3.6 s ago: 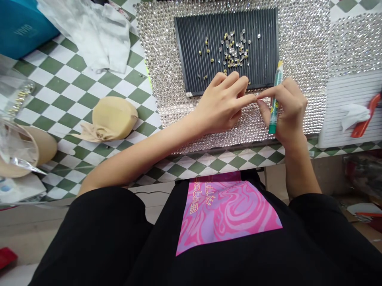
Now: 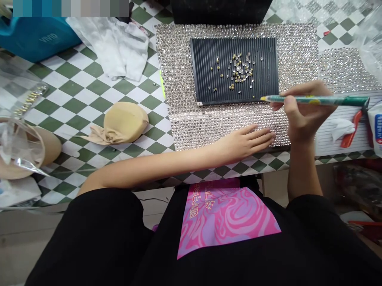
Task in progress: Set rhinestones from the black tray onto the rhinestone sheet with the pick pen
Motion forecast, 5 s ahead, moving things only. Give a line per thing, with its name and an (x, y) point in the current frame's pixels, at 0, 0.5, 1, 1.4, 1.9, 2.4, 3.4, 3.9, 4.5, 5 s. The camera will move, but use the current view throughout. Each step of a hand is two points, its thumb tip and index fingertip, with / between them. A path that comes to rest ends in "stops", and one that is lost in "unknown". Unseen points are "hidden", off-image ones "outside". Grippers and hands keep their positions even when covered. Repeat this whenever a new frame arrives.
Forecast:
green pick pen with yellow tip: (314, 100) (296, 113) (378, 140) (366, 134) (367, 131) (296, 147) (286, 115) (296, 115) (335, 113) (349, 116)
small crumpled white wipe: (343, 130) (343, 130) (343, 130) (343, 127) hidden hidden hidden hidden (271, 72) (254, 68)
left hand: (255, 148)/(273, 142) (254, 149)/(272, 142) (253, 149)/(272, 142) (251, 148)/(272, 141) (258, 152)/(271, 139) (267, 118)/(268, 111) (264, 111)/(282, 98) (257, 110)/(262, 114) (248, 75)/(259, 71) (239, 66)/(238, 68)
right hand: (285, 96)/(282, 95) (274, 113)/(280, 90) (363, 127)/(373, 124) (336, 131)/(345, 127) (335, 120)/(340, 128) (271, 127)/(256, 128) (263, 111)/(267, 114) (265, 116)/(274, 115) (314, 102)/(314, 108) (355, 97)/(320, 119)

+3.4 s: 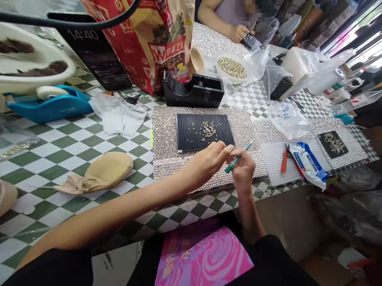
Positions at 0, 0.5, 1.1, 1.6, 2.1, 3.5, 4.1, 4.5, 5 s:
green pick pen with yellow tip: (238, 158) (243, 158) (262, 156) (267, 158) (251, 133) (246, 126) (247, 126) (263, 147) (265, 206)
black ridged rhinestone tray: (205, 132) (205, 132) (205, 132) (205, 132) (205, 132) (208, 130) (209, 127) (220, 143) (221, 204)
small crumpled white wipe: hidden hidden (218, 139) (211, 136) (165, 120) (166, 138) (165, 138) (166, 158) (164, 235)
left hand: (224, 157)/(232, 149) (220, 156)/(224, 158) (210, 139)/(216, 136) (205, 133)/(205, 133) (163, 128)/(174, 121) (176, 138)/(178, 134) (176, 138)/(177, 133) (183, 155)/(182, 151) (184, 224)/(182, 222)
right hand: (224, 157)/(227, 158) (226, 160)/(231, 158) (250, 150)/(253, 153) (264, 149)/(258, 160) (242, 129)/(242, 129) (237, 124)/(239, 123) (232, 129)/(239, 125) (248, 147)/(257, 146) (253, 205)/(258, 208)

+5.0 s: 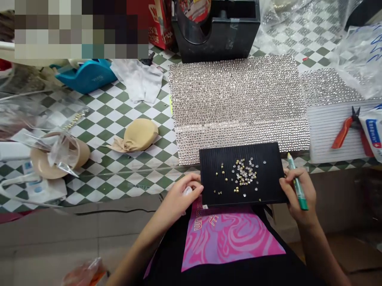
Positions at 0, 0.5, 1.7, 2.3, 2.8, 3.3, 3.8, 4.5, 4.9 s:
green pick pen with yellow tip: (297, 183) (281, 190) (298, 179) (277, 179) (296, 157) (281, 130) (289, 161) (289, 172) (280, 173)
black ridged rhinestone tray: (242, 174) (237, 184) stops
small crumpled white wipe: (187, 191) (189, 200) hidden hidden hidden (182, 137) stops
left hand: (204, 186)/(203, 183) (202, 195)/(202, 193) (177, 169)/(180, 179) (192, 153)/(197, 159) (185, 126)/(193, 133) (189, 129)/(195, 134) stops
right hand: (281, 179)/(287, 183) (269, 189)/(273, 190) (287, 176)/(277, 165) (259, 175)/(256, 174) (273, 151)/(270, 149) (264, 125)/(261, 123) (264, 154)/(260, 151) (267, 166)/(262, 164) (261, 168)/(257, 170)

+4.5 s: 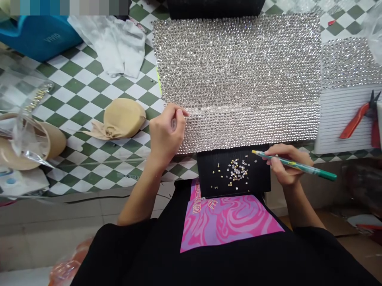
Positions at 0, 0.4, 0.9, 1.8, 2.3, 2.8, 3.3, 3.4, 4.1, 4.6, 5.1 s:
green pick pen with yellow tip: (294, 164) (283, 166) (292, 163) (285, 120) (290, 127) (304, 162) (277, 174) (276, 174) (296, 115) (289, 114) (274, 170)
right hand: (269, 157)/(264, 155) (263, 159)/(258, 161) (269, 155)/(264, 154) (266, 113)/(261, 110) (274, 123)/(279, 107) (276, 152)/(270, 148) (255, 167)/(252, 165) (255, 168)/(253, 166) (267, 110)/(265, 108) (263, 110)/(261, 109) (251, 167)/(248, 165)

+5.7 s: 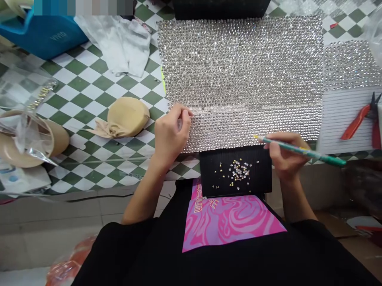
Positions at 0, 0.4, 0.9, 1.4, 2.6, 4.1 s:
green pick pen with yellow tip: (299, 150) (289, 113) (290, 114) (291, 114) (270, 170) (304, 117)
right hand: (267, 143)/(266, 138) (263, 109)/(260, 107) (263, 109)/(260, 108) (266, 111)/(263, 109) (248, 167)/(245, 167) (269, 116)/(266, 115)

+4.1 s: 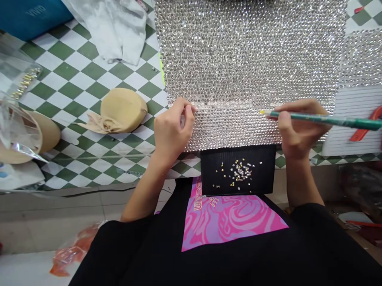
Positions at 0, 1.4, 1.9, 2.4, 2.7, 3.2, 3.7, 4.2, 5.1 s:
green pick pen with yellow tip: (321, 119) (275, 177) (315, 138) (296, 115) (295, 120) (275, 181) (294, 172) (298, 109) (290, 169)
right hand: (279, 115)/(276, 114) (249, 168)/(249, 171) (275, 128)/(276, 124) (266, 109)/(264, 108) (266, 113)/(266, 109) (250, 173)/(247, 175) (260, 161)/(259, 160) (263, 105)/(260, 106) (262, 166)/(258, 162)

